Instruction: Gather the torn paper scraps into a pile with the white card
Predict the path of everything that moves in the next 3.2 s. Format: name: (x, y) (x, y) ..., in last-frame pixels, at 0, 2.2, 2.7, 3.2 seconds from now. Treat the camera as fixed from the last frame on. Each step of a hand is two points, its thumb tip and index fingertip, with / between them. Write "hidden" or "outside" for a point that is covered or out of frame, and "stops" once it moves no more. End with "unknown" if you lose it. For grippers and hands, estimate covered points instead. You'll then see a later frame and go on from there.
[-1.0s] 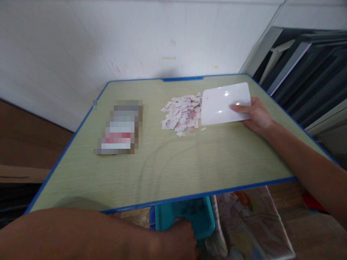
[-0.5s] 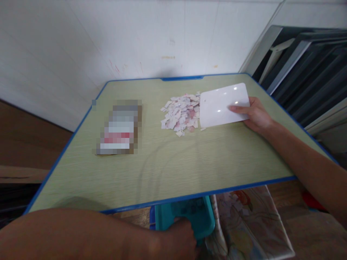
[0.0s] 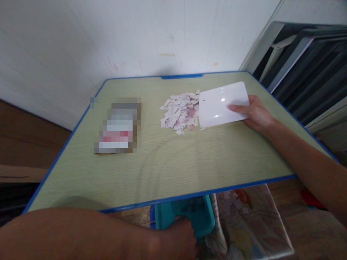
white plastic card: (223, 105) (223, 113) (226, 117) (223, 101)
small single paper scrap: (203, 129) (208, 143) (210, 150) (210, 150)
right hand: (231, 109)/(227, 101) (232, 114)/(228, 109) (233, 116)/(229, 111) (232, 107)/(228, 99)

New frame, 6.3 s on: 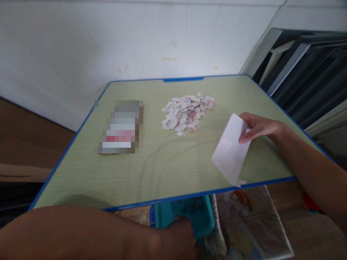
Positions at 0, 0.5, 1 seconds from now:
white plastic card: (232, 149) (240, 145) (240, 146)
right hand: (242, 142)/(236, 139) (248, 139)/(243, 135) (251, 141)/(243, 136)

